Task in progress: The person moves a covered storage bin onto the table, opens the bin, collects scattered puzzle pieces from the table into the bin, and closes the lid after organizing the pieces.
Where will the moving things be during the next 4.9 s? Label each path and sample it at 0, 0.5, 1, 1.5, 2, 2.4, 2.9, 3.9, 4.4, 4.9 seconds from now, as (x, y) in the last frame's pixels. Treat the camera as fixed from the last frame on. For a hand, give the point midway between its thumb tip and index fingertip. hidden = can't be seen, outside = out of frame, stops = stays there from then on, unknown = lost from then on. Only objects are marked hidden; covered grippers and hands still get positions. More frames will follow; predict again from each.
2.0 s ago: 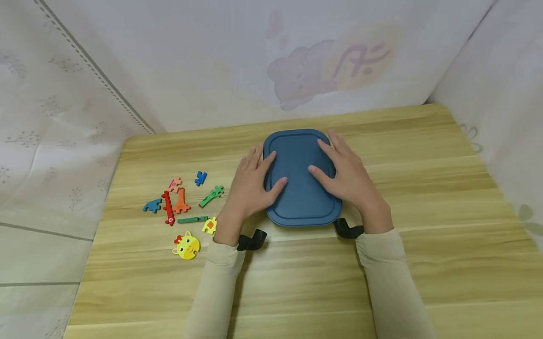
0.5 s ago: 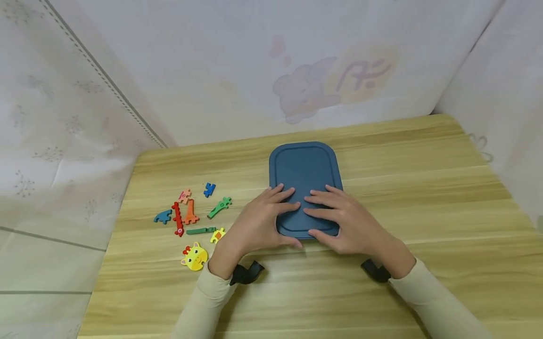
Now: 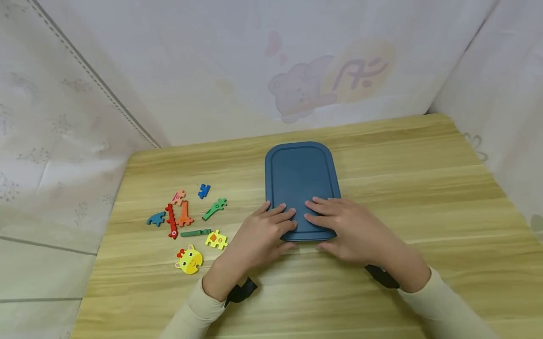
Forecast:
right hand: (321, 234) (322, 232) (322, 234) (323, 230) (322, 232) (322, 232) (322, 231) (325, 215) (353, 169) (346, 173)

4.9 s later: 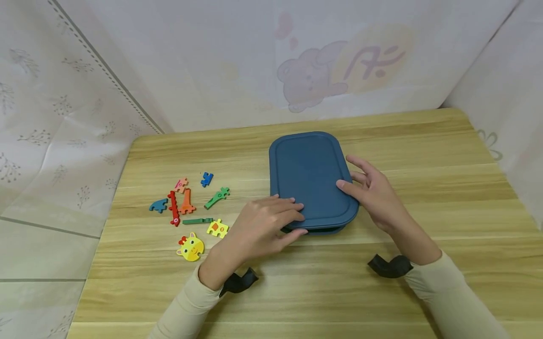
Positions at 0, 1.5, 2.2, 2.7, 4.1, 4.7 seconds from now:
blue plastic bin lid: (312, 179) (342, 168) (363, 173) (376, 168) (381, 189) (383, 190)
left hand: (315, 228) (281, 176) (283, 178) stops
right hand: (353, 167) (381, 158) (401, 164) (414, 164) (423, 185) (421, 171)

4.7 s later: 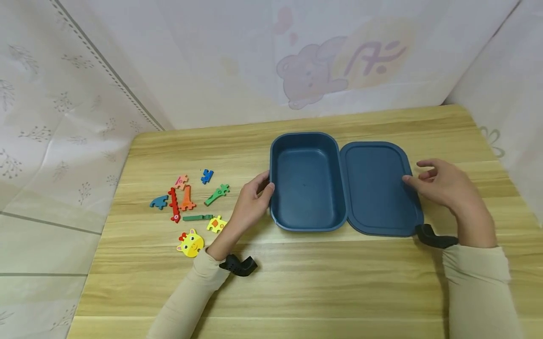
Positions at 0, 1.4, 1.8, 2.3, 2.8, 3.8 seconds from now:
left hand: (284, 176) (286, 176) (286, 177) (280, 175) (264, 180) (239, 193)
right hand: (423, 169) (348, 166) (350, 168) stops

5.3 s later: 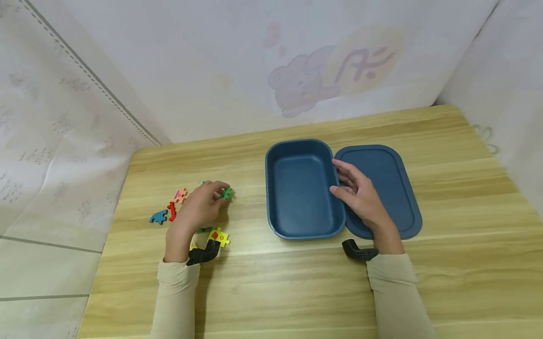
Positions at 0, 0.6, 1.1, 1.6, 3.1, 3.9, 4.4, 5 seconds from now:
light green puzzle piece: (225, 195) (227, 184) (228, 182) (229, 180) (243, 175) (246, 176) (254, 170) (254, 170)
left hand: (235, 194) (239, 184) (241, 181) (241, 179) (255, 173) (258, 173) (265, 166) (266, 166)

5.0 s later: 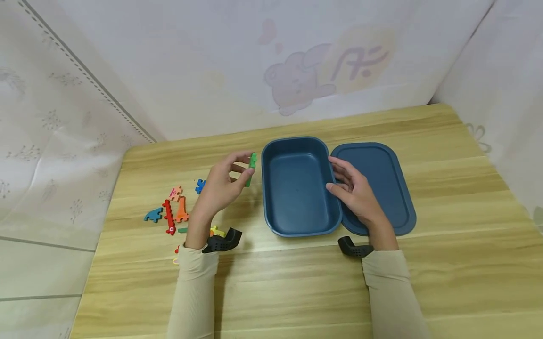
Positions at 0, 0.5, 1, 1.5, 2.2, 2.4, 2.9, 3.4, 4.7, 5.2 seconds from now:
light green puzzle piece: (251, 166) (259, 167) (264, 166) (267, 166) (276, 169) (276, 171) (280, 172) (283, 173) (292, 183) (292, 188)
left hand: (263, 162) (271, 164) (276, 163) (280, 163) (288, 167) (289, 169) (293, 170) (296, 171) (307, 182) (308, 187)

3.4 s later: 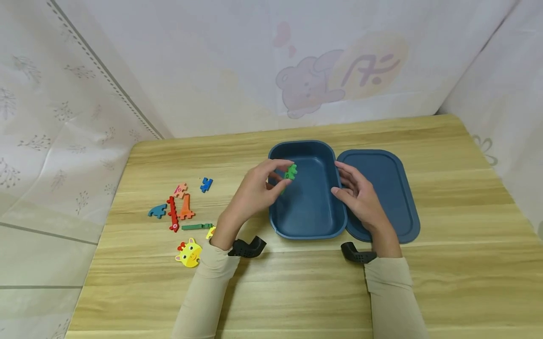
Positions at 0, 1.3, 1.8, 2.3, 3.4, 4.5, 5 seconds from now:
light green puzzle piece: (290, 174) (299, 185) (298, 190) (297, 197) stops
left hand: (302, 173) (313, 184) (313, 189) (314, 186) (302, 179) (276, 166) (271, 165)

